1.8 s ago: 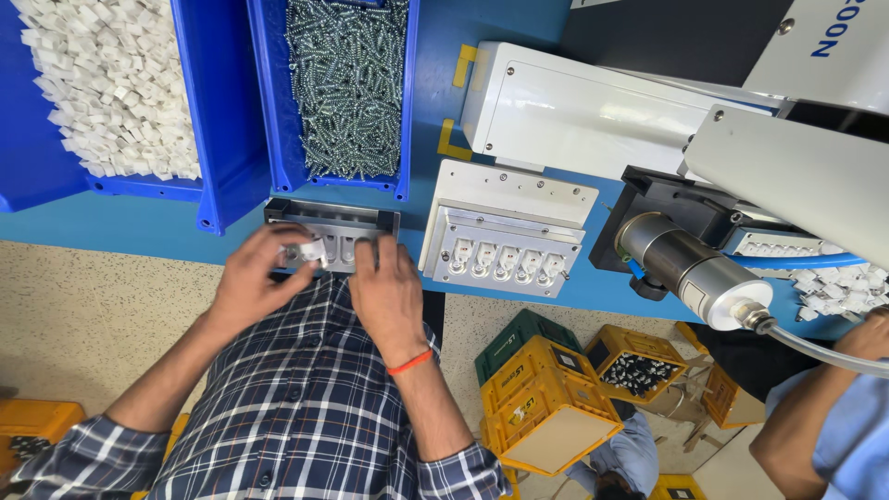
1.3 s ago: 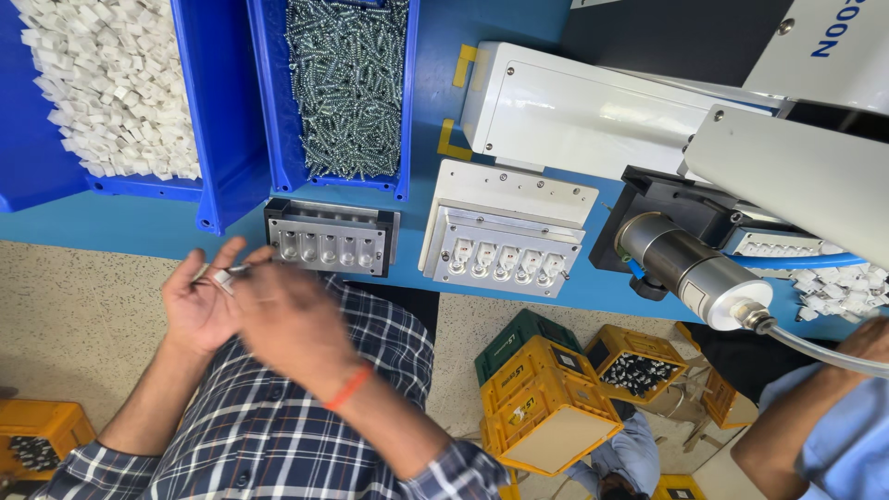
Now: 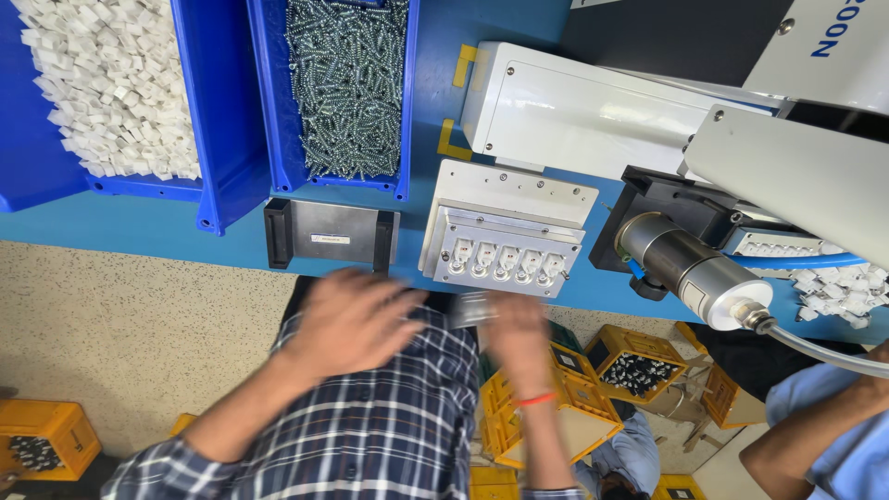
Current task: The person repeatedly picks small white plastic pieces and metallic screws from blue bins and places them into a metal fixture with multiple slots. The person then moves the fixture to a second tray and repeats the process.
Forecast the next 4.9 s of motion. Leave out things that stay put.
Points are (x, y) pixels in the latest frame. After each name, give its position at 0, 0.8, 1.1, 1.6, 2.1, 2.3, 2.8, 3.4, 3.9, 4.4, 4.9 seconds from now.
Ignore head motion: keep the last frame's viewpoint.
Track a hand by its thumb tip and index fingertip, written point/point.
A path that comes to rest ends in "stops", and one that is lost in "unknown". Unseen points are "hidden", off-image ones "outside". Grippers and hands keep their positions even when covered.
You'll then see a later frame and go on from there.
metal five-slot fixture plate: (486, 308) (673, 301) (673, 301) (673, 301) (673, 301) (673, 301) (673, 301) (673, 301) (673, 301) hidden hidden
metal five-slot fixture plate: (504, 258) (429, 339) (314, 277) (330, 248) stops
metal five-slot fixture plate: (785, 246) (783, 245) (706, 303) (508, 272) (512, 261) (519, 253) stops
bunch of metal screws: hidden hidden hidden hidden hidden hidden hidden hidden (336, 179) (302, 267) (281, 256)
left hand: (407, 334)/(403, 301) (391, 344)/(417, 307) (305, 309)/(311, 250) (322, 272)/(333, 220) (327, 257)/(334, 218) (366, 295)/(360, 254) (367, 278)/(369, 262) (358, 114)/(362, 102) (335, 178)/(331, 171) (301, 280)/(301, 265) (257, 258)/(279, 243)
right hand: (489, 316)/(490, 290) (787, 245)/(786, 231) (695, 314)/(748, 291) (496, 302)/(511, 241) (484, 306)/(515, 227) (572, 259)/(633, 215) (695, 185)/(714, 168) (572, 324)/(578, 308) (463, 333)/(467, 318) (300, 313)/(307, 286) (290, 299)/(303, 277)

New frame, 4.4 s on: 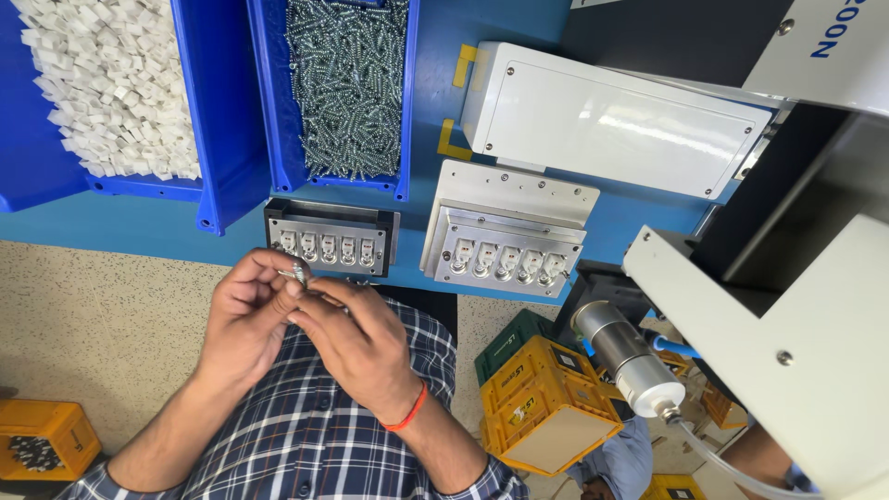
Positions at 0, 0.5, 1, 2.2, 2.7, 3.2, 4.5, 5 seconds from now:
bunch of metal screws: (296, 272) (274, 262) (282, 260) (281, 279) (273, 302) (250, 289) (255, 284) (278, 292)
left hand: (295, 285)/(296, 270) (250, 264)/(272, 248) (246, 237)/(288, 245) (282, 285)/(289, 277) (274, 308)/(281, 296) (263, 294)/(269, 287) (279, 281)/(289, 276) (296, 299)/(304, 289)
right hand: (293, 319)/(299, 293) (282, 306)/(295, 284) (287, 298)/(293, 266) (311, 304)/(316, 287) (306, 326)/(310, 313) (368, 273)/(372, 268) (349, 274)/(353, 265) (320, 294)/(317, 274)

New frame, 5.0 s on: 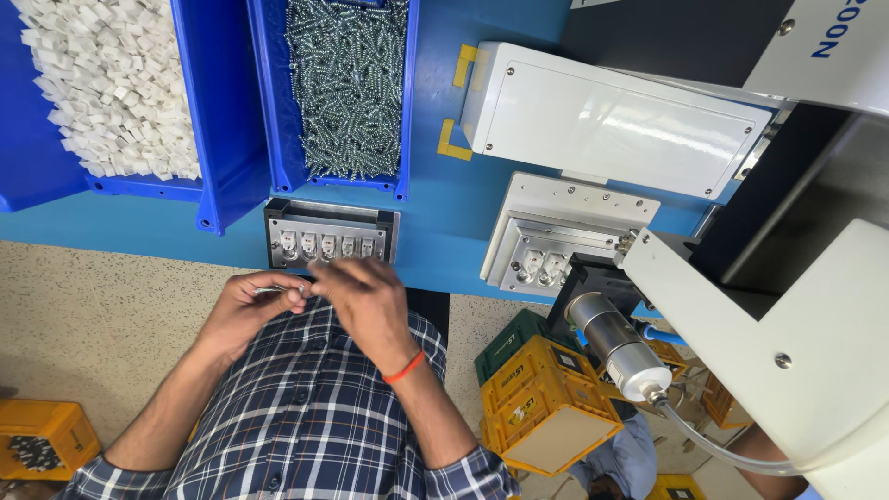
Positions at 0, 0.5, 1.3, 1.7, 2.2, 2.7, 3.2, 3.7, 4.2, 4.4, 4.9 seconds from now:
bunch of metal screws: (278, 289) (273, 281) (259, 281) (250, 276) (259, 288) (255, 289) hidden hidden hidden hidden hidden
left hand: (296, 296)/(304, 286) (281, 281)/(302, 270) (271, 284)/(292, 262) (249, 281)/(269, 270) (261, 297)/(283, 291) (258, 297)/(276, 291) (225, 304)/(226, 308) (195, 277)/(191, 284) (196, 131)/(169, 68) (199, 115)/(179, 86) (86, 66)/(108, 54)
right hand: (320, 290)/(317, 270) (333, 273)/(327, 262) (284, 305)/(281, 288) (314, 272)/(310, 259) (280, 290)/(264, 274) (267, 308)/(271, 297) (289, 269)/(294, 263) (290, 256)/(290, 250) (319, 303)/(325, 293) (334, 305)/(342, 295) (328, 311)/(334, 298)

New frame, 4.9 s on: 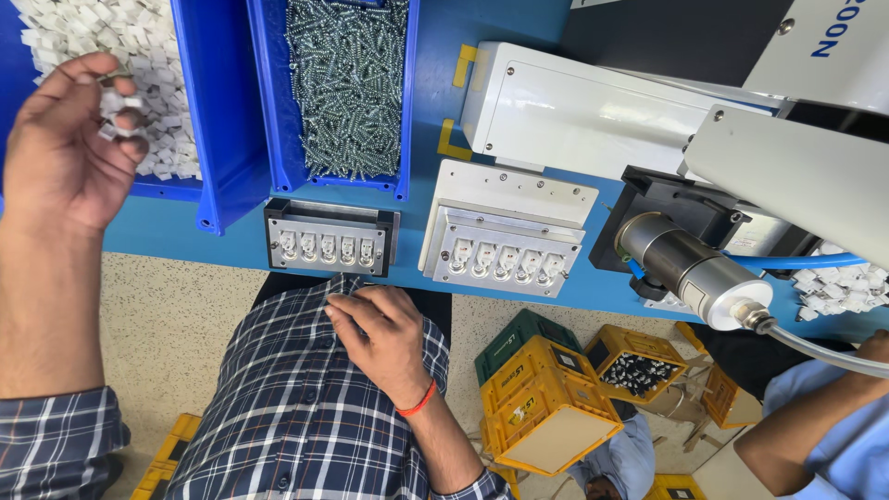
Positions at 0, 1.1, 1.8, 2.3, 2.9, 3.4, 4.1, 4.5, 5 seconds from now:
handful of small white plastic pieces: (118, 111) (202, 310) (196, 285) (87, 148) (243, 295) (271, 293) (293, 297) (271, 276) (259, 272)
left hand: (84, 67)/(106, 56) (158, 300)/(155, 304) (144, 261)/(164, 267) (49, 133)/(68, 149) (238, 279)/(258, 275) (269, 284)/(292, 281) (290, 278)/(317, 280) (263, 266)/(292, 262) (256, 270)/(271, 265)
right hand: (327, 312)/(333, 299) (225, 319)/(237, 297) (338, 278)/(335, 266) (371, 262)/(373, 252) (366, 255)/(368, 245) (363, 252)/(364, 245) (313, 299)/(307, 283) (351, 259)/(348, 249) (349, 254)/(349, 248)

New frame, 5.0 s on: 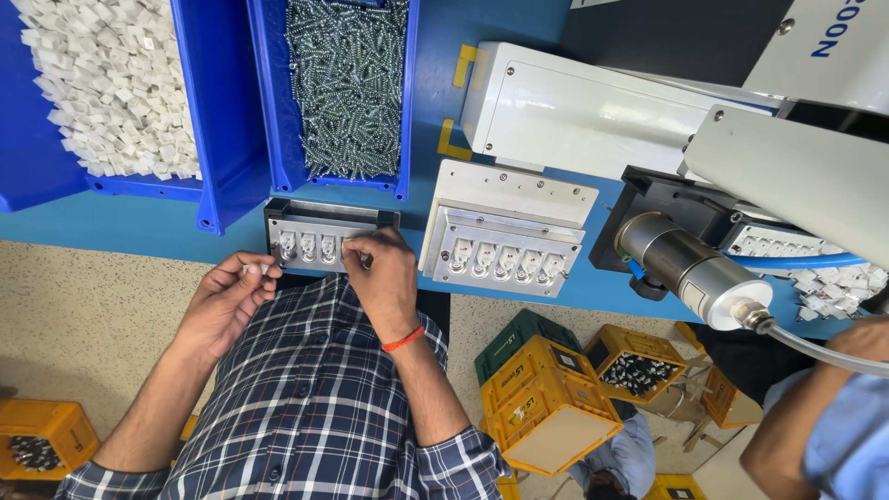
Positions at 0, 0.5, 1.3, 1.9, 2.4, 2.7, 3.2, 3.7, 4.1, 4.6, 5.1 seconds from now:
left hand: (254, 267)/(269, 263) (269, 271)/(280, 267) (252, 255)/(273, 256) (255, 258)/(277, 267) (258, 271)/(277, 262) (237, 261)/(258, 261) (237, 267)/(253, 260) (243, 269)/(256, 258) (245, 267)/(249, 257) (103, 181)/(86, 159) (250, 260)/(242, 246)
right hand: (347, 251)/(348, 246) (324, 264)/(329, 239) (328, 251)/(326, 244) (277, 281)/(286, 260) (315, 253)/(311, 243) (307, 248)/(306, 241) (308, 245)/(305, 243) (312, 244)/(306, 247) (269, 278)/(265, 265) (285, 248)/(283, 243) (291, 237)/(290, 237)

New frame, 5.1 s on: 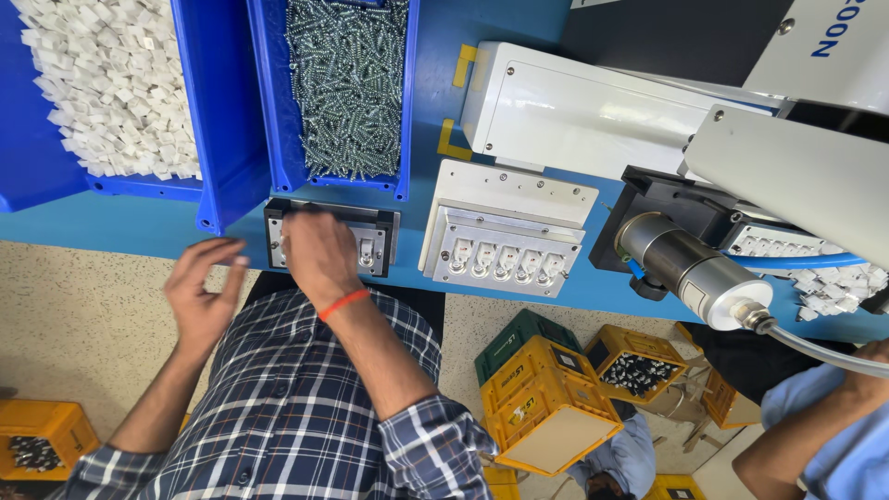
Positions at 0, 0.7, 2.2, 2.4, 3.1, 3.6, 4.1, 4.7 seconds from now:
metal five-slot fixture plate: (328, 247) (328, 247) (328, 247) (326, 249) (649, 297) hidden hidden hidden
metal five-slot fixture plate: (504, 258) (504, 258) (504, 258) (504, 258) (501, 261) (437, 312) (328, 251) (328, 251)
metal five-slot fixture plate: (782, 244) (782, 244) (782, 244) (782, 244) (782, 244) (776, 246) (641, 317) (497, 269)
left hand: (249, 260)/(241, 246) (319, 272)/(310, 246) (269, 250)/(245, 223) (272, 233)/(243, 210) (496, 261)/(527, 217) (390, 323)/(422, 285) (323, 282)/(336, 225) (327, 263)/(336, 218)
right hand: (290, 238)/(289, 238) (350, 254)/(347, 239) (440, 215)/(446, 195) (320, 240)/(319, 212) (644, 299)/(658, 286) (781, 239)/(779, 225) (602, 325)/(651, 311) (482, 300)/(490, 234)

